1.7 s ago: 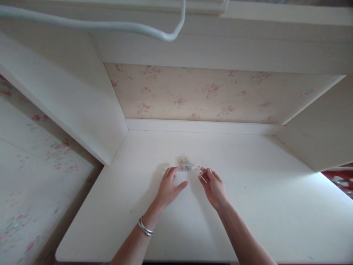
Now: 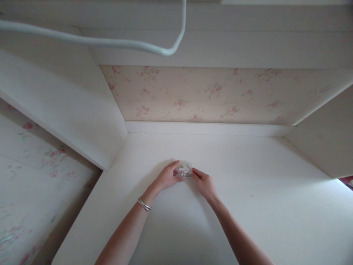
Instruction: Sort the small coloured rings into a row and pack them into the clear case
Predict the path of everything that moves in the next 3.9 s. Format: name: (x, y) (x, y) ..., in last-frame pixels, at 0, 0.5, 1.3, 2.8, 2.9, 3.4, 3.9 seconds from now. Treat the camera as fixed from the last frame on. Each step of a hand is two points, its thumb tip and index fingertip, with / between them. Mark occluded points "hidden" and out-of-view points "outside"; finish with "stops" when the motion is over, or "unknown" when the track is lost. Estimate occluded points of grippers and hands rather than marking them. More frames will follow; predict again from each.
clear plastic case base: (184, 170) (183, 180) (184, 183) (184, 182) (184, 182) (185, 185) (186, 190)
clear plastic case lid: (185, 169) (184, 179) (184, 182) (184, 181) (184, 182) (185, 184) (187, 188)
bunch of small coloured rings: (184, 171) (183, 181) (183, 183) (183, 182) (183, 182) (185, 185) (187, 190)
left hand: (184, 180)/(182, 161) (185, 192)/(181, 173) (184, 195)/(181, 175) (185, 195)/(181, 174) (185, 195)/(181, 174) (180, 196)/(181, 176) (184, 201)/(186, 180)
right hand: (193, 173)/(190, 169) (193, 183)/(190, 178) (193, 186)/(190, 179) (193, 191)/(191, 175) (192, 190)/(191, 175) (186, 195)/(189, 177) (190, 197)/(191, 179)

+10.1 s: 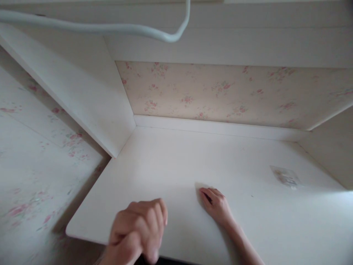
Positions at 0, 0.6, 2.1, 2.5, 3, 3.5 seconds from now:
right hand: (203, 194)/(199, 191) (191, 192)/(187, 192) stops

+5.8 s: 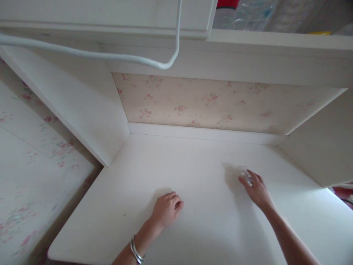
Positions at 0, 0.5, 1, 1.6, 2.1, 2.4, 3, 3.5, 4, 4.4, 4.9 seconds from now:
clear plastic case base: (247, 177) (182, 193) (178, 197) (175, 196) (154, 162) (153, 157) (148, 155) (177, 185) (177, 189) (180, 191) (179, 192)
clear plastic case lid: (247, 177) (183, 191) (179, 195) (190, 189) (193, 191) (192, 190) (191, 191) (184, 186) (179, 187) (181, 189) (181, 190)
bunch of small coloured rings: hidden hidden (177, 194) (175, 197) (153, 163) (153, 162) (153, 158) stops
left hand: (182, 202)/(181, 204) (186, 204)/(176, 178) (185, 206)/(178, 183) (180, 206)/(175, 182) (153, 167)/(156, 152) (147, 160)/(156, 151) (152, 160)/(145, 145) (181, 195)/(170, 173) (179, 197)/(173, 177) (183, 199)/(175, 179) (180, 199)/(175, 182)
right hand: (240, 177)/(245, 170) (183, 198)/(184, 183) (183, 204)/(182, 189) (197, 196)/(194, 186) (200, 202)/(197, 191) (199, 203)/(196, 192) (197, 203)/(195, 192) (180, 197)/(182, 182) (184, 199)/(181, 187) (191, 195)/(188, 187) (192, 196)/(187, 189)

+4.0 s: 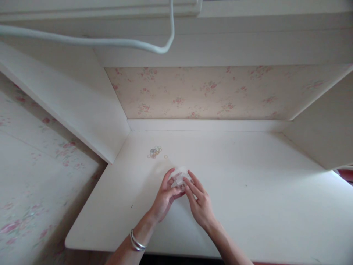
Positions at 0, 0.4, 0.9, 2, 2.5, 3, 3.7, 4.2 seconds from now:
clear plastic case base: (178, 180) (181, 182) (181, 183) (185, 183) (187, 185) (185, 192) (188, 181) (221, 167)
clear plastic case lid: (180, 177) (183, 180) (182, 182) (185, 182) (188, 184) (186, 191) (188, 180) (221, 166)
left hand: (181, 188)/(175, 169) (185, 190)/(177, 171) (183, 189)/(177, 174) (182, 186)/(182, 177) (183, 189)/(183, 176) (178, 182)/(185, 178) (186, 185)/(188, 192) (183, 183)/(185, 192)
right hand: (187, 190)/(184, 179) (194, 186)/(191, 178) (195, 186)/(189, 180) (191, 188)/(194, 174) (186, 196)/(194, 176) (194, 190)/(192, 180) (198, 188)/(196, 180) (227, 171)/(222, 172)

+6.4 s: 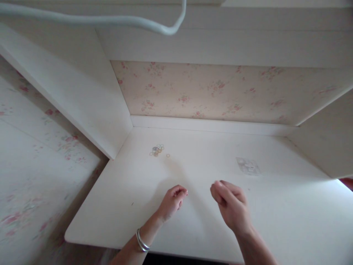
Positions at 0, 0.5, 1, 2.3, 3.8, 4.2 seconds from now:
bunch of small coloured rings: (157, 151) (157, 151) (157, 151) hidden (191, 161) (191, 160)
left hand: (187, 190)/(186, 196) (188, 189)/(187, 195) (189, 190)/(187, 196) (170, 154)/(166, 145) (184, 163)/(186, 160) (190, 169)/(192, 167)
right hand: (219, 184)/(225, 205) (197, 180)/(203, 192) (194, 181)/(200, 193) (195, 180)/(198, 192) stops

